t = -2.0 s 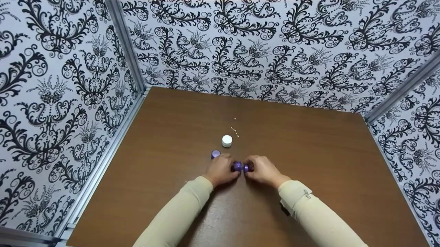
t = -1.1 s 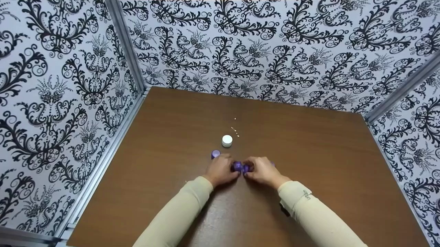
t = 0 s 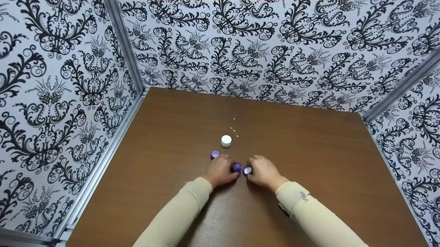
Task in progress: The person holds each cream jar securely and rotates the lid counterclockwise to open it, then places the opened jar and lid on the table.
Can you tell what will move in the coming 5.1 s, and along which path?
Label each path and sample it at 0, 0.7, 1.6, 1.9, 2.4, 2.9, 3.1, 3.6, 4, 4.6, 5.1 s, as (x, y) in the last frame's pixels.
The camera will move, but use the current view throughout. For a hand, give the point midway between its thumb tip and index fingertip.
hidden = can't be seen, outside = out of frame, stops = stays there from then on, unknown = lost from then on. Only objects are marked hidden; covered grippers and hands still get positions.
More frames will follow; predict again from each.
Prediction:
left hand: (237, 172) (236, 173) (237, 175) (237, 175) (236, 176) (238, 173) (238, 173) (237, 173) (233, 166) (226, 144) (225, 143)

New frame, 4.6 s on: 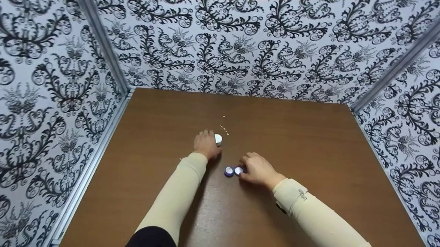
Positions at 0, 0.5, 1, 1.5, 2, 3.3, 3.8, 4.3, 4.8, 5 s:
white cream jar: (218, 142) (218, 141) (219, 141) (219, 140) (222, 143) (228, 149) stops
white jar lid: (218, 138) (218, 138) (219, 138) (220, 138) (224, 141) (232, 146) stops
left hand: (218, 143) (216, 142) (217, 142) (219, 143) (224, 146) (231, 153) stops
right hand: (242, 172) (242, 168) (242, 166) (238, 154) (236, 151) stops

